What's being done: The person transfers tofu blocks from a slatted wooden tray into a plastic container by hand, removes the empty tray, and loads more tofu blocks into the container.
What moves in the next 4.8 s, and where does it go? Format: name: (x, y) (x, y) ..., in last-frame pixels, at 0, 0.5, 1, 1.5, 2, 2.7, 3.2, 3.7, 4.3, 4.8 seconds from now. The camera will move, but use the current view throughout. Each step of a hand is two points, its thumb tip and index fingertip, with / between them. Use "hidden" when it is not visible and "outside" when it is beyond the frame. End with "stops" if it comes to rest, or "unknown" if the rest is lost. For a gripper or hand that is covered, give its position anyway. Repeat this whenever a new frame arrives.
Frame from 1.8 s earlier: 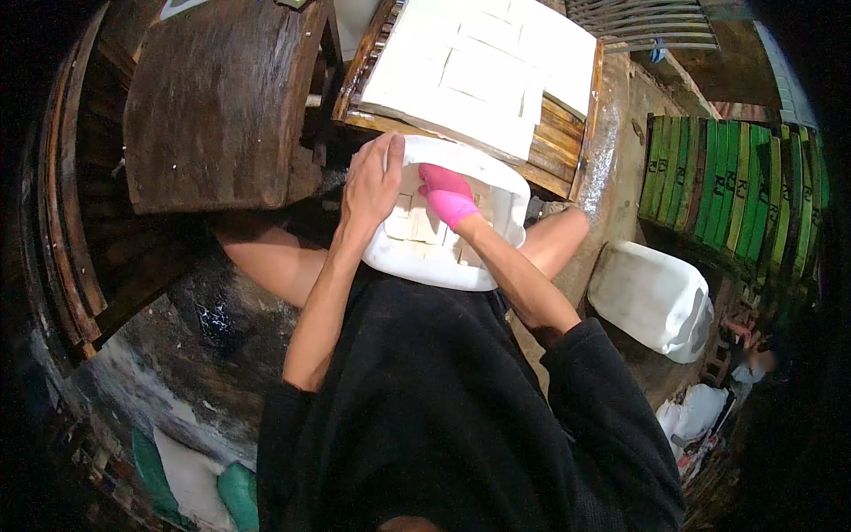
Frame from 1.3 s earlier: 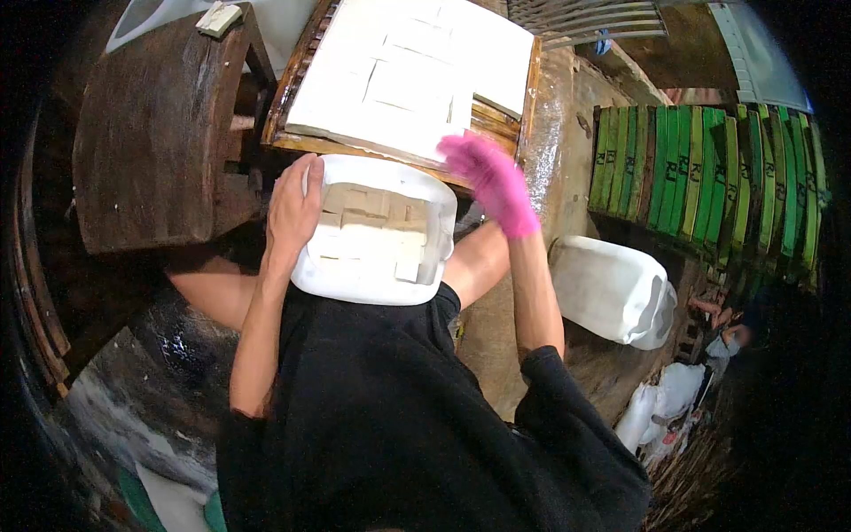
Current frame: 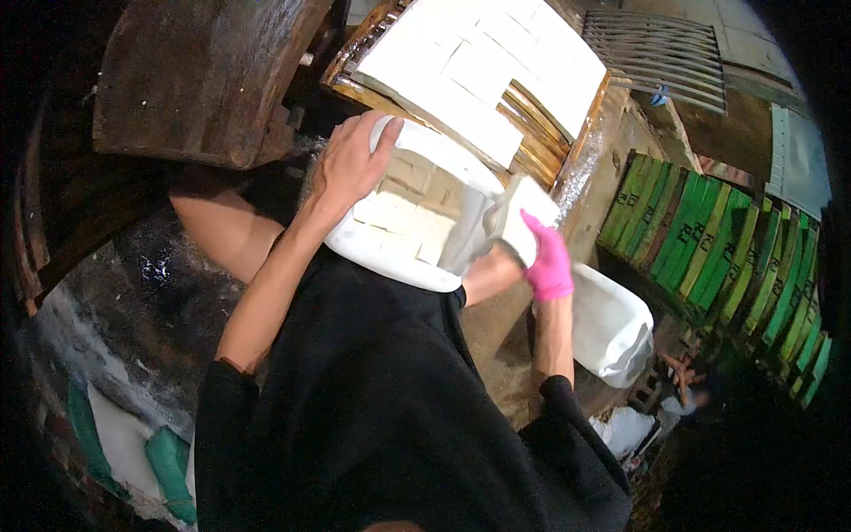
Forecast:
bunch of white tofu blocks: (521, 219) (444, 201) (445, 204) hidden hidden hidden hidden hidden hidden hidden
bunch of white tofu blocks: (489, 137) (489, 137) (489, 137) (489, 137) (486, 135) (517, 150) (508, 152) (506, 152) (556, 161) (472, 209)
left hand: (398, 125)/(381, 116) (396, 129)/(379, 117) (394, 138)/(375, 118) (393, 134)/(376, 116) (398, 127)/(378, 113) (397, 126)/(378, 118) (477, 106)/(451, 94) (529, 105)/(496, 111) (585, 191)/(596, 134) (368, 157)/(356, 116)
right hand: (515, 218)/(512, 197) (443, 178)/(462, 168) (456, 187)/(473, 181) (455, 204)/(445, 200) (527, 140)/(508, 128) (548, 152)/(521, 122) (542, 152)/(512, 129) (539, 156)/(512, 130) (582, 176)/(568, 142) (496, 177)/(445, 180)

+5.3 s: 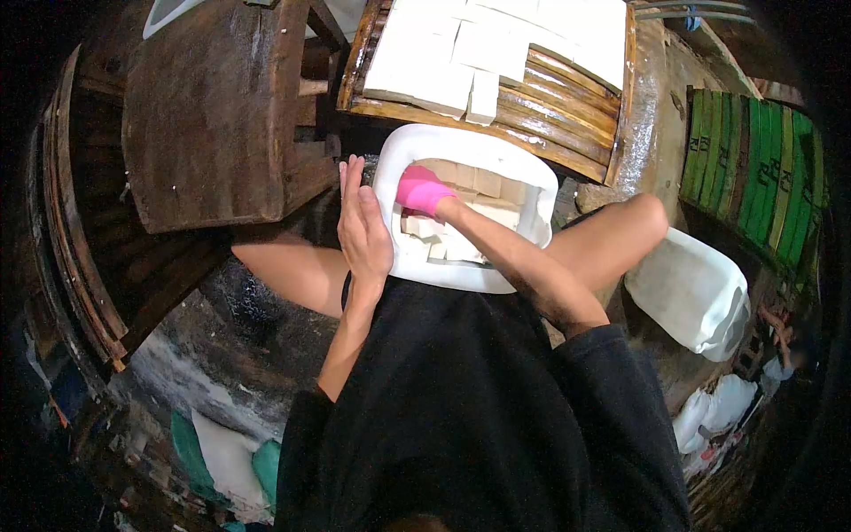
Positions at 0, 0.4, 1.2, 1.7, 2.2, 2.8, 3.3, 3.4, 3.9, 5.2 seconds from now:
bunch of white tofu blocks: (432, 230) (432, 231) (427, 228) (420, 221) (416, 217) (416, 216) (423, 215) (423, 215) (423, 215) hidden
right hand: (386, 199)/(384, 192) (386, 192)/(401, 198) (400, 194)/(391, 178) (434, 217)/(422, 194) (420, 233)/(415, 219) (412, 216)/(411, 203) (443, 250)/(459, 249) (444, 241)/(458, 240) (412, 198)/(415, 183) (518, 40)/(502, 35)

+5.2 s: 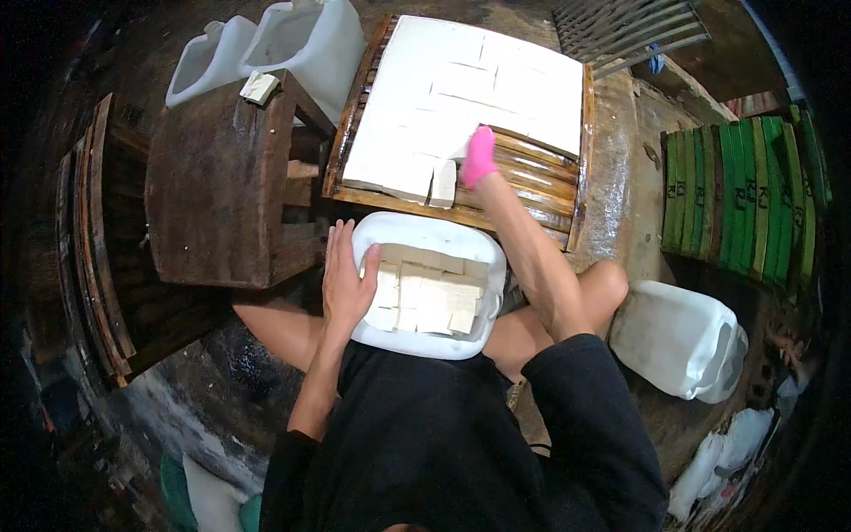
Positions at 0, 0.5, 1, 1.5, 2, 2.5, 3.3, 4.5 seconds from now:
bunch of white tofu blocks: (449, 133) (456, 131) (439, 292) (419, 302) (403, 296) hidden hidden hidden
bunch of white tofu blocks: (418, 177) (418, 177) (418, 177) (418, 177) (418, 177) (401, 171) (439, 181) (458, 289)
left hand: (374, 247)/(347, 224) (375, 243)/(351, 224) (361, 241)/(350, 225) (361, 240)/(351, 222) (344, 201)/(333, 183) (402, 202)/(374, 139) (421, 218)/(412, 154) (377, 238)/(348, 203)
right hand: (474, 124)/(463, 120) (494, 115)/(459, 110) (459, 252)/(440, 265) (397, 272)/(400, 284) (400, 278)/(411, 277) (430, 154)/(415, 159) (485, 145)/(430, 144) (437, 277)/(457, 280)

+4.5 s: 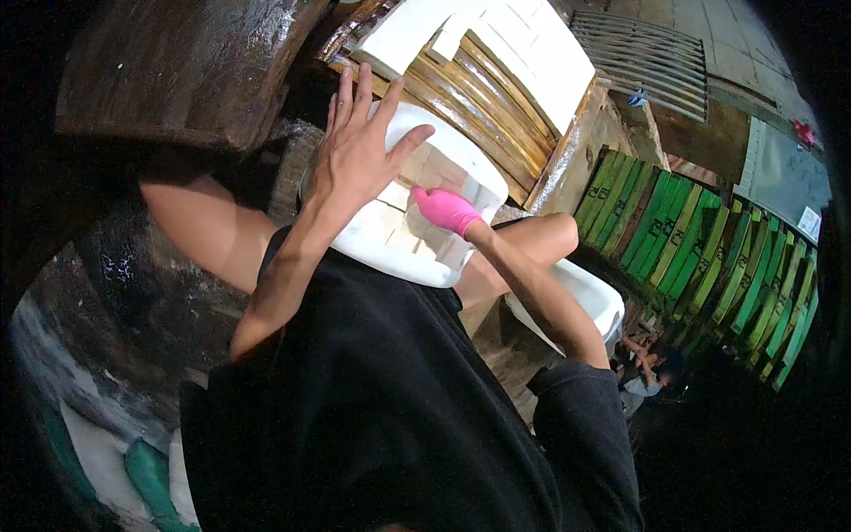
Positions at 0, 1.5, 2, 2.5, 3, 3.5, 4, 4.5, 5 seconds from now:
bunch of white tofu blocks: (552, 90) (546, 89) (557, 148) (431, 223) (411, 186) (398, 166) (391, 161) (419, 169) (419, 169)
left hand: (428, 134)/(395, 79) (418, 127)/(404, 93) (410, 64)/(408, 52) (358, 50)/(379, 51) (365, 69)/(366, 59) (383, 81)/(384, 69) (376, 76)/(381, 66) (383, 72)/(381, 60) (433, 136)/(417, 97)
right hand: (413, 194)/(422, 202) (581, 93)/(565, 74) (583, 158)/(569, 128) (479, 207)/(449, 188) (451, 154)/(401, 134) (428, 144)/(413, 149) (420, 169)/(418, 168) (342, 173)/(355, 125) (541, 88)/(536, 87)

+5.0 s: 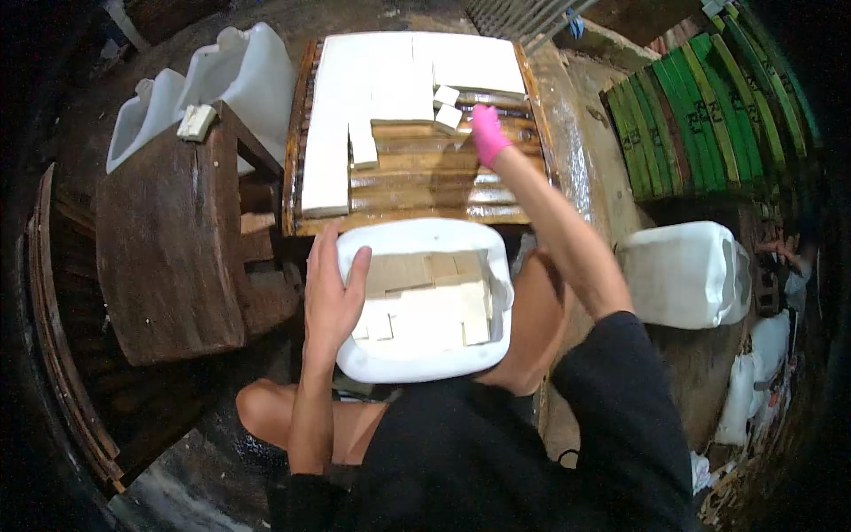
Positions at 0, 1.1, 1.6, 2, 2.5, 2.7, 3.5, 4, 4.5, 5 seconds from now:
bunch of white tofu blocks: (476, 77) (515, 211) (457, 271) (468, 255) (457, 261) (455, 258) hidden hidden hidden hidden
bunch of white tofu blocks: (402, 101) (402, 101) (402, 101) (402, 101) (402, 101) (402, 101) (377, 97) (363, 102) (474, 233) (383, 312)
left hand: (363, 250)/(338, 226) (363, 251)/(341, 229) (362, 257)/(334, 230) (363, 258)/(336, 230) (363, 257)/(337, 230) (361, 257)/(335, 229) (367, 262)/(341, 225) (361, 260)/(346, 222) (317, 237)/(348, 226) (319, 240)/(342, 228)
right hand: (464, 108)/(467, 110) (484, 220)/(474, 207) (449, 275)/(430, 268) (450, 258)/(438, 235) (442, 256)/(443, 239) (430, 253)/(436, 241) (396, 89)/(407, 88) (398, 74)/(369, 77) (491, 195)/(482, 175) (336, 292)/(338, 289)

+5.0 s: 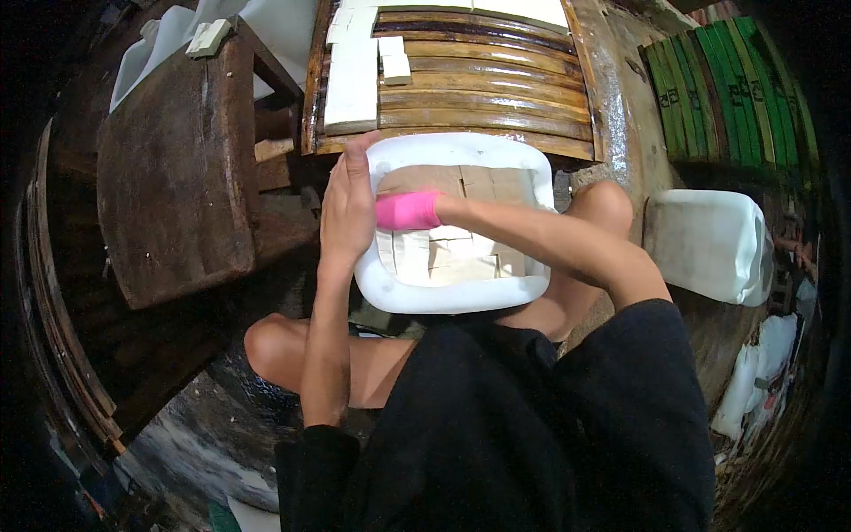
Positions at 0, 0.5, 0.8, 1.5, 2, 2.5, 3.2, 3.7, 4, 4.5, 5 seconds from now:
bunch of white tofu blocks: (362, 63) (362, 63) (362, 63) (353, 50) (480, 84) (449, 258) (425, 257) (425, 257) hidden hidden hidden
left hand: (347, 142)/(372, 138) (346, 139)/(373, 141) (297, 106)/(322, 102) (307, 40)/(329, 45) (339, 96)/(375, 41) (249, 182)/(302, 123) (307, 155)/(324, 126) (338, 153)/(343, 127) (412, 177)/(384, 133) (374, 42)/(323, 40) (367, 35)/(324, 29)
right hand: (359, 215)/(361, 213) (379, 219)/(383, 213) (407, 159)/(388, 162) (371, 21)/(338, 32) (537, 41)/(468, 46) (429, 233)/(421, 256) (419, 209)/(437, 216) (451, 221)/(452, 216) (560, 60)/(527, 68) (536, 8)/(546, 12) (574, 37)/(577, 32)

